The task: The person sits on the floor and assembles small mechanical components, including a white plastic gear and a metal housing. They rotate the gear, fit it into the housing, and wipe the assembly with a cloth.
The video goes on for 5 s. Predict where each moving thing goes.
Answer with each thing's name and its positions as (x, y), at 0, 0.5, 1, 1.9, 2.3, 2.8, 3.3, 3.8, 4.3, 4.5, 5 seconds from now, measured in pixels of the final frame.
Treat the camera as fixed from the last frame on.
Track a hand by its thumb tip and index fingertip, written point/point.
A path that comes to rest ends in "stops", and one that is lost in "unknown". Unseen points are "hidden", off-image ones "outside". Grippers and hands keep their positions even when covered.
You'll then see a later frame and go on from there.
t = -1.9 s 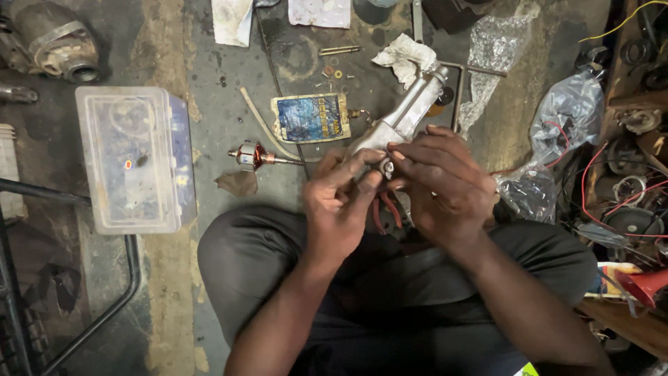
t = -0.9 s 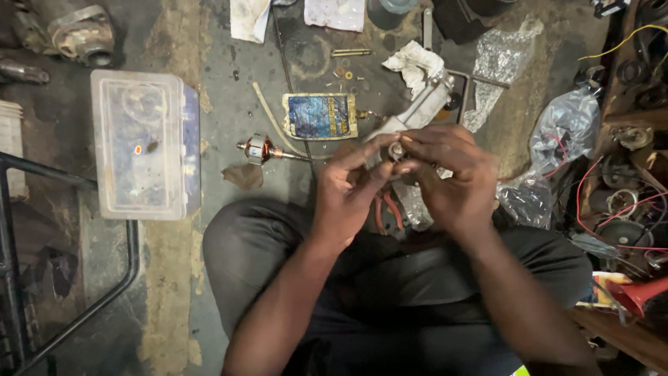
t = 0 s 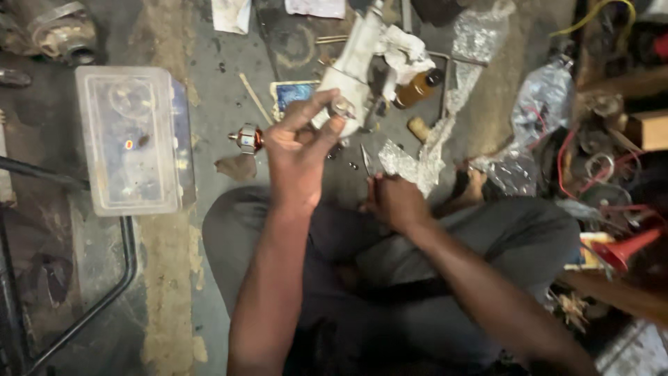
silver metal gear housing with white gear: (350, 75) (389, 103) (428, 134) (424, 144) (423, 138) (425, 135) (422, 134) (411, 127) (415, 125) (415, 123) (399, 116)
red-handled needle-nose pliers: (373, 178) (401, 173) (493, 187) (482, 190) (476, 182) (478, 180) (473, 178) (483, 177) (484, 189) (480, 186) (489, 195)
left hand: (344, 125)/(334, 96) (372, 159)/(368, 123) (407, 193)/(405, 154) (420, 195)/(417, 151) (412, 184)/(410, 140) (412, 181)/(411, 136) (407, 177)/(406, 135) (404, 171)/(399, 126) (407, 179)/(402, 133) (404, 179)/(401, 133) (391, 165)/(382, 125)
right hand: (364, 205)/(375, 190) (401, 189)/(398, 188) (521, 201)/(520, 171) (539, 209)/(538, 168) (524, 192)/(547, 173) (522, 199)/(541, 176) (544, 192)/(541, 169) (520, 175)/(539, 124) (545, 176)/(553, 148) (550, 189)/(549, 159) (508, 206)/(524, 174)

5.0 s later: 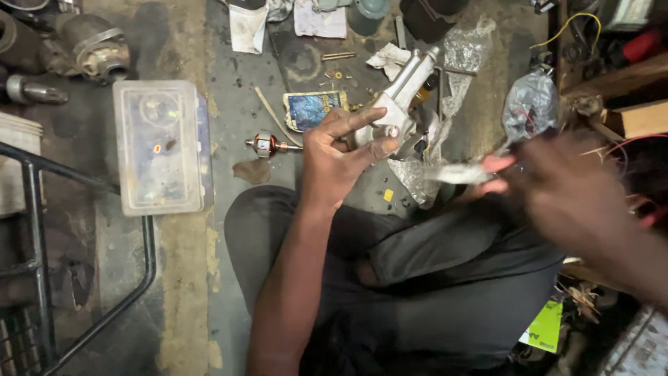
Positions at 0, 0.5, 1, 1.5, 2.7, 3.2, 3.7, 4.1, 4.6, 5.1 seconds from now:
silver metal gear housing with white gear: (397, 102) (394, 120) (403, 163) (389, 177) (400, 194) (409, 203) (400, 204) (397, 208) (401, 203) (402, 203)
red-handled needle-nose pliers: (482, 173) (376, 203) (386, 206) hidden hidden hidden hidden hidden hidden hidden
left hand: (392, 145)/(382, 113) (368, 140)/(366, 126) (371, 143)/(387, 139) (349, 124)/(387, 114) (363, 133)/(405, 143) (378, 143)/(416, 148) (365, 140)/(408, 146) (368, 139)/(402, 141) (371, 143)/(405, 150) (370, 143)/(405, 149)
right hand: (501, 187)/(512, 158) (389, 210)/(385, 198) (442, 159)/(441, 112) (387, 207)/(377, 211) (409, 165)/(423, 142) (412, 167)/(434, 148) (400, 174)/(410, 158) (388, 191)/(388, 174) (396, 192)/(410, 177) (419, 179)/(427, 169)

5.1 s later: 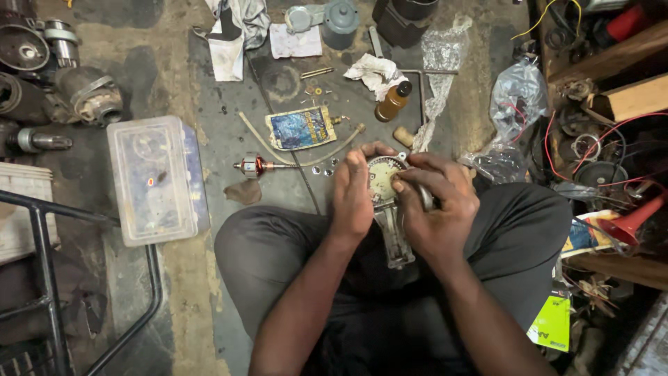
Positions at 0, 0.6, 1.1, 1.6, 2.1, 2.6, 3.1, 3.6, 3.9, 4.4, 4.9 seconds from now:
left hand: (351, 152)/(388, 154) (368, 157)/(396, 155) (362, 159)/(391, 157) (355, 161)/(372, 158) (350, 161)/(368, 159) (344, 163)/(371, 156) (359, 165)/(372, 162) (363, 163)/(372, 164) (362, 163)/(380, 162) (369, 167)/(373, 165) (362, 163)/(374, 155)
right hand: (401, 182)/(406, 172) (394, 186)/(398, 174) (382, 202)/(385, 186) (389, 196)/(397, 187) (396, 193)/(398, 188) (387, 197)/(393, 189) (403, 185)/(402, 173) (405, 201)/(404, 190) (390, 200)/(396, 194) (404, 189)/(408, 177) (407, 201)/(405, 192)

